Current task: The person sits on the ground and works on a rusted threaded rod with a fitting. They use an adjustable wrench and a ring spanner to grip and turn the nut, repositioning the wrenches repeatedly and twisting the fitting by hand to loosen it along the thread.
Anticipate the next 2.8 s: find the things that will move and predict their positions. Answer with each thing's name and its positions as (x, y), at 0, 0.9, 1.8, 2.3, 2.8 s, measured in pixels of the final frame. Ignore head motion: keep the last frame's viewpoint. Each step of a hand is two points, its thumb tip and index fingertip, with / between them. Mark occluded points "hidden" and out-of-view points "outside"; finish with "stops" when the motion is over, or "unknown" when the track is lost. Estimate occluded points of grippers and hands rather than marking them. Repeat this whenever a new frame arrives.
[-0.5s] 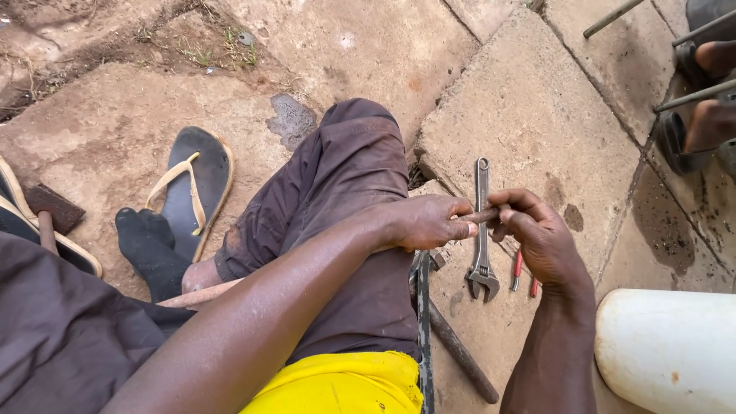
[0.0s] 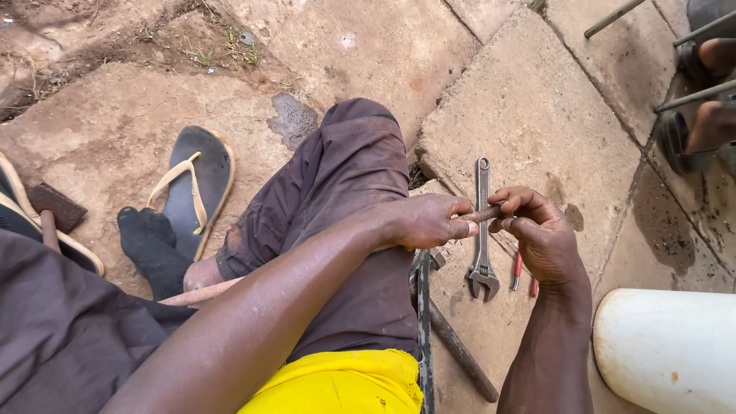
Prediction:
right hand: (506, 223)/(505, 206) (518, 217)/(527, 199) (512, 210)/(498, 194) (527, 193)/(498, 190) (510, 199)/(492, 192)

